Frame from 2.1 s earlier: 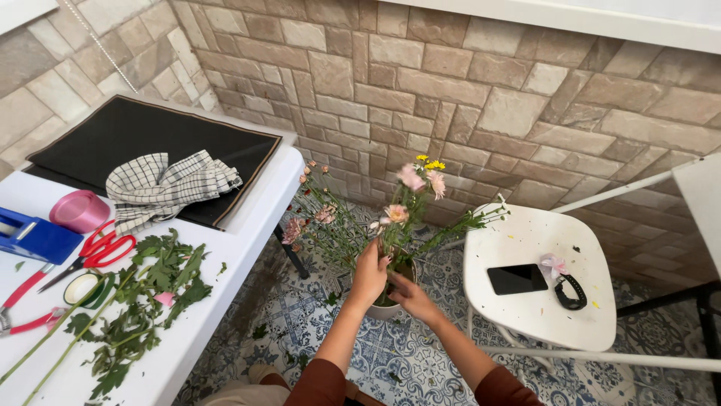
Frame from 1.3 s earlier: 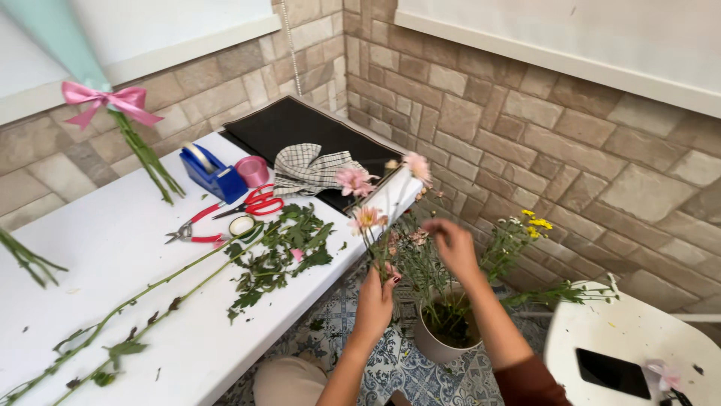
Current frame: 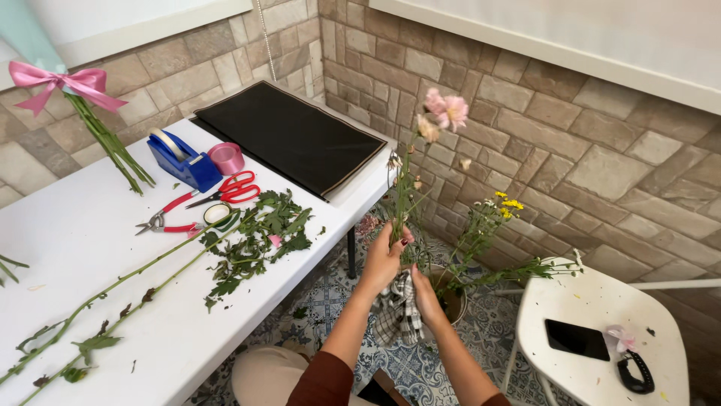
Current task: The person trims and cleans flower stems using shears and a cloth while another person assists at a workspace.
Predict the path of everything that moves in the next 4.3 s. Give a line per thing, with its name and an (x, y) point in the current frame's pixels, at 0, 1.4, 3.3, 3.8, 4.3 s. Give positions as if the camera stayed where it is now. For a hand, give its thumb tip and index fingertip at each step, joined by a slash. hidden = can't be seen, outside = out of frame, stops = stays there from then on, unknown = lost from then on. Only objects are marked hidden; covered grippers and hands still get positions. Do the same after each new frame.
pale pink flower stem: (403, 197) (402, 190) (30, 295) (67, 328) (109, 315)
left hand: (401, 239)/(408, 232) (408, 240)/(419, 237) outside (20, 331)/(32, 365) (43, 333)/(15, 333)
right hand: (409, 264)/(400, 264) (417, 286)/(401, 282) unknown

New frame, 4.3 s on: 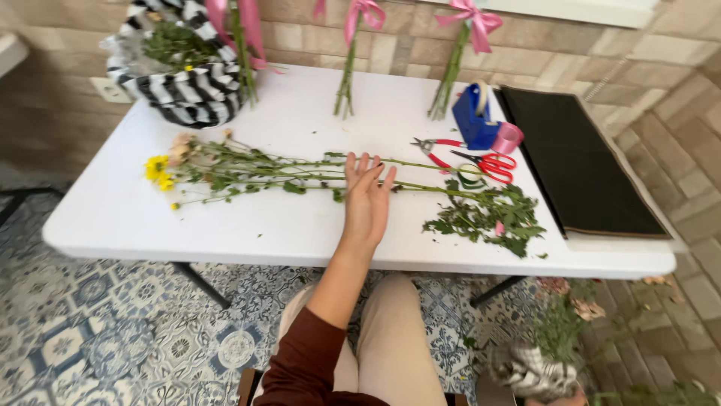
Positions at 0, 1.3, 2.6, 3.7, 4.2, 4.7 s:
checkered cloth: (539, 373) (603, 236) stops
red-orange flower stem: hidden (593, 341) (567, 345) (600, 374) outside outside
dusty pink chrysanthemum stem: (554, 295) (554, 295) (554, 295) (554, 295) (554, 295) (585, 349)
left hand: (380, 167)/(357, 153) (558, 288)/(568, 281) (544, 276)/(553, 274) (511, 276)/(516, 274) (534, 335)/(530, 320) (575, 373)/(579, 342)
right hand: (596, 386)/(585, 365) (595, 349)/(626, 349) (549, 350)/(570, 350) (586, 385)/(591, 384) outside outside

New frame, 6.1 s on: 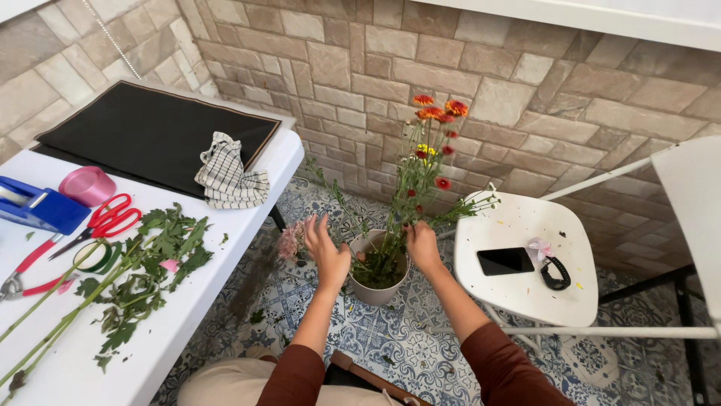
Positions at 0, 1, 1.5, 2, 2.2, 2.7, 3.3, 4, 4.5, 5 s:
checkered cloth: (229, 176) (229, 176) (229, 176) (222, 174) (235, 148) (360, 245) (347, 264) (357, 295) (355, 299) (378, 297)
red-orange flower stem: (413, 197) (420, 169) (316, 184) (275, 208) (253, 211) (283, 174) (285, 168) (304, 162) (289, 171) (269, 154)
left hand: (343, 245)/(327, 214) (400, 233)/(384, 197) (341, 218)/(341, 205) (301, 239)/(290, 227) (286, 243)/(294, 236) (293, 198)/(316, 185) (291, 185)/(315, 177) (314, 189)/(334, 184) (304, 196)/(320, 190) (283, 180)/(304, 173)
right hand: (410, 227)/(408, 236) (411, 209)/(414, 218) (364, 222)/(355, 195) (233, 185)/(237, 170) (251, 143)/(256, 137) (355, 232)/(351, 228) (345, 216)/(365, 231) (367, 263)/(377, 269) (370, 267)/(375, 276) (412, 295)/(399, 295)

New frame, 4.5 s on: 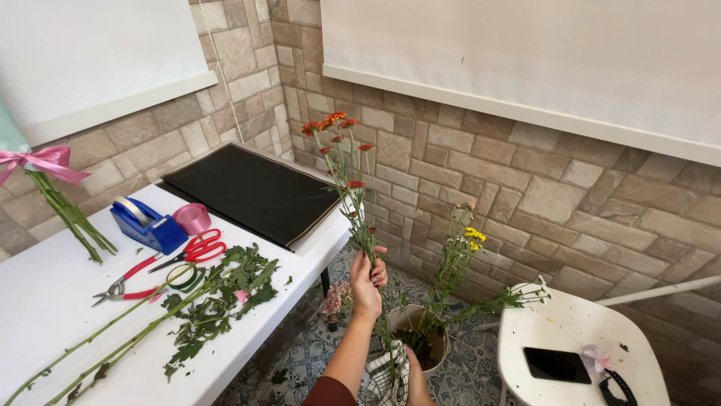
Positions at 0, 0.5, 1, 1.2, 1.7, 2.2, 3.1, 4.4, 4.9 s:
checkered cloth: (389, 374) (410, 380) (397, 384) (406, 369) (392, 314) (324, 207) (271, 228) (293, 220) (293, 220)
red-orange flower stem: (360, 231) (349, 214) (346, 225) (331, 229) (232, 288) outside outside hidden hidden
left hand: (369, 254)/(384, 251) (356, 237)/(373, 234) (354, 246)/(370, 243) (343, 251)/(359, 247) (268, 302)/(284, 290) outside outside unknown
right hand: (411, 340)/(414, 351) (449, 384)/(434, 382) (396, 329)/(392, 328) (413, 321)/(407, 320) (403, 268)/(395, 267) (313, 190)/(327, 183) (282, 228)/(279, 216) (455, 293)/(454, 284) (451, 301)/(452, 295)

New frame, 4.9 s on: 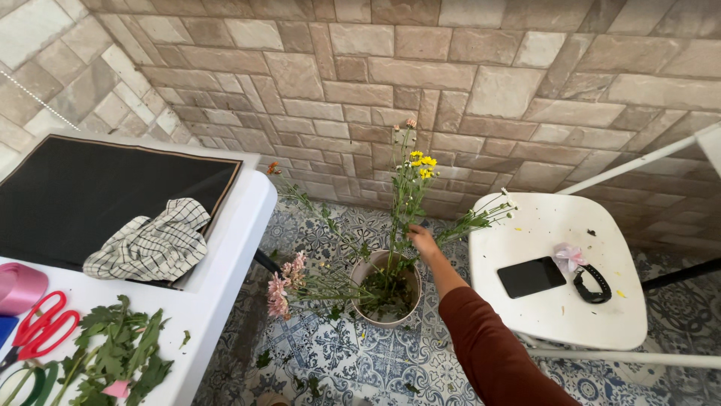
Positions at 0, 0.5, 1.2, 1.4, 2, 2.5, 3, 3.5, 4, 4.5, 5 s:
checkered cloth: (152, 245) (152, 245) (152, 245) (152, 245) (152, 245) (152, 245) (125, 259) (241, 257) (279, 335) (300, 403) (325, 395)
yellow flower stem: (406, 212) (417, 216) (401, 272) (391, 277) (400, 270) (342, 258) (176, 337) (132, 325) (182, 279) (62, 328) outside
right hand: (409, 235)/(409, 226) (419, 241)/(411, 228) (437, 271)/(437, 259) (413, 298)/(413, 258) (407, 301)/(398, 296) (381, 294)/(371, 284) (162, 267)/(133, 213) (242, 290)/(245, 242) (278, 317)/(275, 308) (291, 388)/(293, 372) (313, 372)/(311, 378)

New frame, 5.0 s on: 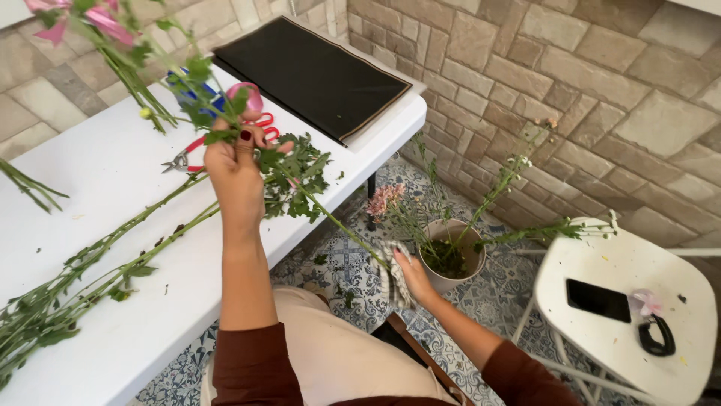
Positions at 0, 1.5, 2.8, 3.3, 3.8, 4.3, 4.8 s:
checkered cloth: (393, 274) (370, 170) (419, 92) stops
yellow flower stem: (231, 124) (62, 241) (258, 198) stops
white daisy stem: (546, 231) (546, 231) (546, 231) (546, 231) (535, 211) (553, 180) (525, 185)
left hand: (245, 124)/(259, 112) (4, 270)/outside unknown
right hand: (390, 256)/(383, 264) (373, 143)/(372, 137) (543, 193)/(554, 190) (520, 243)/(528, 257) (506, 223)/(508, 220) (534, 196)/(532, 189) (500, 206)/(498, 199)

